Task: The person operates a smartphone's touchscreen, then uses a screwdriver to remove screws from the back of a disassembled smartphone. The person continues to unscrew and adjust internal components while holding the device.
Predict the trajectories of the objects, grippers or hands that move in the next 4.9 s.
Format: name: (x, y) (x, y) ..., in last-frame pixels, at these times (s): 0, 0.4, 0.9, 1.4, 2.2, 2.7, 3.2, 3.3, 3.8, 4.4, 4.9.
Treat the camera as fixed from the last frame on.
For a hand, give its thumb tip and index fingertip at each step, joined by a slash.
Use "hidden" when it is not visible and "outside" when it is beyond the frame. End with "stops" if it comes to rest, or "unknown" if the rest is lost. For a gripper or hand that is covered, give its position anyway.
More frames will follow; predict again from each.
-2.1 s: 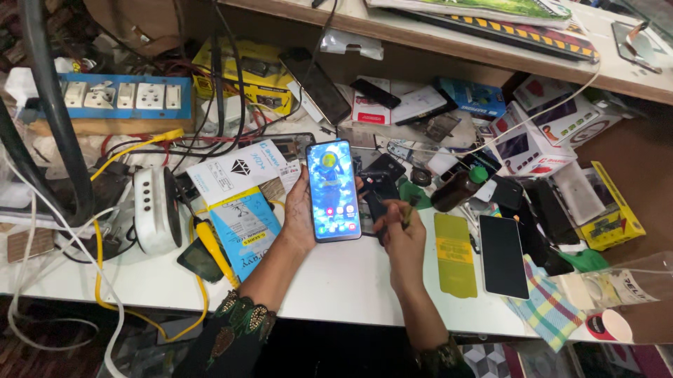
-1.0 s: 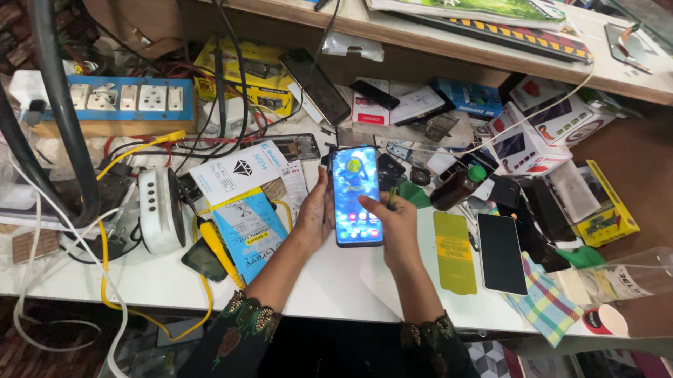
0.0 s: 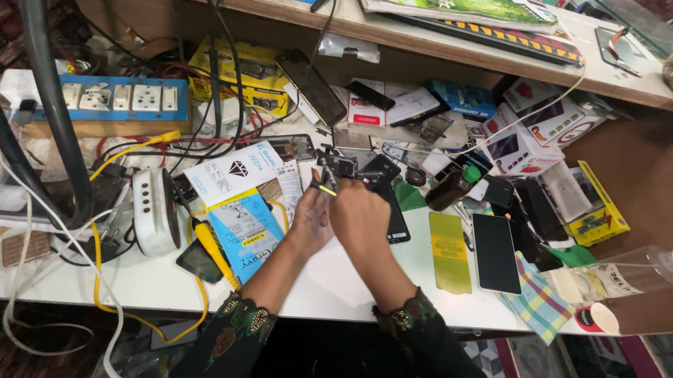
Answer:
smartphone with its back cover removed: (328, 187) (326, 200) (330, 198) (329, 194) (335, 200) (339, 203) (344, 205) (344, 205) (348, 210) stops
green and black precision screwdriver: (332, 193) (333, 197) (391, 240) (356, 265) (361, 264) stops
left hand: (314, 171)/(340, 170) (312, 182)/(330, 169) (337, 191)/(347, 175) (340, 201)/(343, 171) (346, 204)/(354, 179) (345, 208)/(355, 184) (351, 214)/(361, 186) (354, 214)/(365, 189) (355, 221)/(368, 193) stops
right hand: (340, 197)/(346, 197) (320, 216)/(340, 186) (383, 245)/(387, 238) (363, 277)/(352, 255) (415, 231)/(416, 224) (400, 232)/(394, 226) (400, 224)/(396, 219) (399, 222)/(397, 218) (401, 203)/(402, 199) (390, 201)/(383, 192) (382, 199)/(374, 191)

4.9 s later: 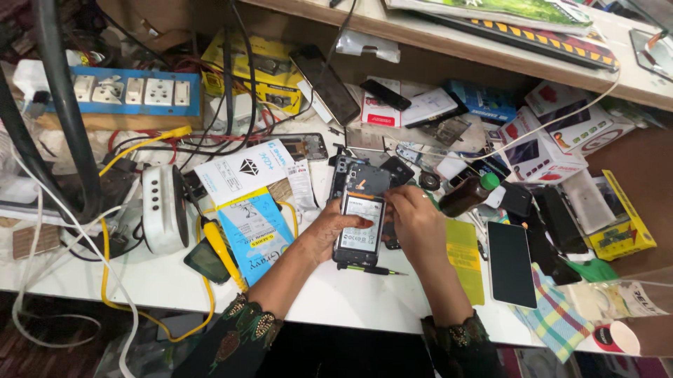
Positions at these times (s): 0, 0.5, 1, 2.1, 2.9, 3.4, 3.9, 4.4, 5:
green and black precision screwdriver: (372, 270) (372, 270) (372, 270) (372, 270) (458, 224) (426, 172) (425, 171) (422, 173) (415, 173)
right hand: (396, 205)/(388, 196) (394, 202)/(383, 191) (406, 197)/(403, 190) (449, 254)/(479, 243) (463, 223)/(489, 189) (420, 173)/(469, 150) (414, 174)/(467, 151) (413, 175)/(462, 150) (402, 182)/(439, 155)

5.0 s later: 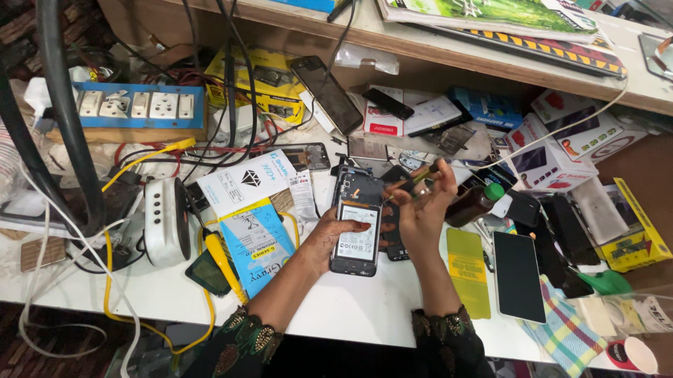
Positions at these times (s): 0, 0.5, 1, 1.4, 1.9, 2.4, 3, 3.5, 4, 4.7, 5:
green and black precision screwdriver: (414, 182) (406, 185) (398, 186) (395, 183) (395, 182) (399, 183) (403, 184) (398, 182) (401, 186) (445, 223) (415, 277)
left hand: (368, 226)/(380, 201) (365, 226)/(378, 200) (365, 225)/(375, 199) (364, 225)/(375, 199) (361, 224)/(372, 198) (361, 223)/(372, 198) (363, 224)/(371, 196) (362, 222)/(370, 195) (360, 222)/(371, 199) (362, 218)/(369, 196) (362, 212)/(371, 198)
right hand: (401, 190)/(438, 163) (400, 199)/(427, 171) (400, 197)/(416, 174) (397, 192)/(414, 168) (390, 188)/(408, 167) (389, 186)/(417, 167) (390, 184)/(418, 166) (399, 188)/(419, 167) (398, 195)/(411, 174) (432, 227)/(462, 207) (418, 264)/(438, 240)

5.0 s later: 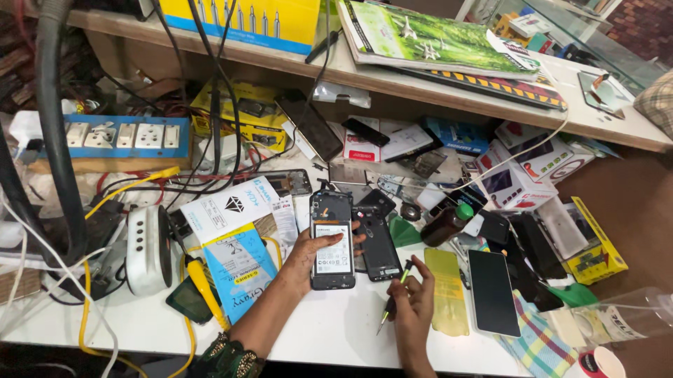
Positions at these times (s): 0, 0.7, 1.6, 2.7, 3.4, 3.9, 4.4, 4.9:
smartphone with its back cover removed: (332, 242) (334, 240) (330, 239) (332, 242) (342, 253) (345, 256) stops
green and black precision screwdriver: (394, 296) (401, 289) (434, 267) hidden (404, 222) (409, 225) stops
left hand: (341, 234)/(350, 221) (343, 236)/(350, 218) (338, 232)/(346, 218) (341, 237)/(349, 221) (353, 252)/(362, 231) (354, 259)/(368, 235) (353, 260)/(371, 235) (350, 266)/(375, 234)
right hand: (396, 283)/(414, 260) (409, 278)/(413, 265) (421, 261)/(414, 262) (404, 271)/(400, 270) (387, 219)/(388, 215) (392, 217)/(391, 215) (392, 224)/(389, 220) (392, 228)/(390, 224)

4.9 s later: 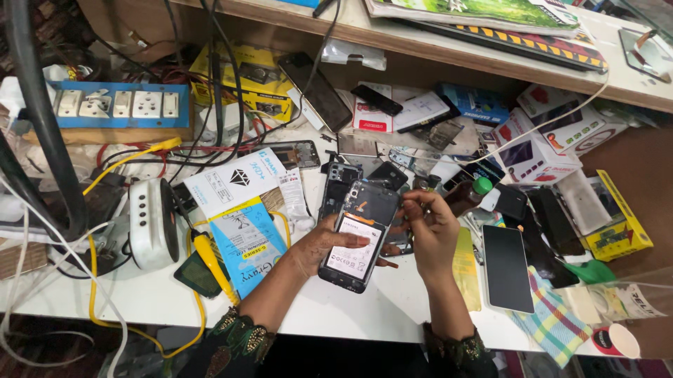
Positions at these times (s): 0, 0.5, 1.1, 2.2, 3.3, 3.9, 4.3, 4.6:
green and black precision screwdriver: (429, 204) (429, 201) (425, 203) (425, 194) (390, 185) (390, 184) (414, 167) (420, 165)
left hand: (363, 243)/(390, 209) (361, 244)/(387, 216) (362, 243)/(388, 213) (367, 245)/(386, 223) (372, 243)/(382, 226) (371, 244)/(383, 227) (368, 239)/(380, 222) (369, 237)/(382, 218)
right hand: (407, 202)/(405, 198) (405, 203)/(404, 197) (401, 203)/(400, 198) (401, 195)/(403, 188) (379, 198)/(371, 191) (382, 198)/(372, 189) (399, 173)/(391, 166) (411, 175)/(465, 135)

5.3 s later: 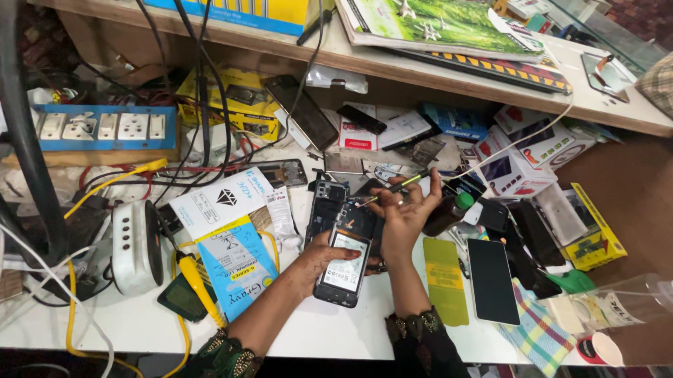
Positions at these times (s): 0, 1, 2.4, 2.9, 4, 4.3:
green and black precision screwdriver: (395, 188) (392, 189) (379, 195) stops
right hand: (385, 191)/(434, 169) (383, 192)/(427, 170) (373, 200)/(393, 185) (366, 199)/(391, 189) (374, 194)/(393, 182) (373, 197)/(393, 187)

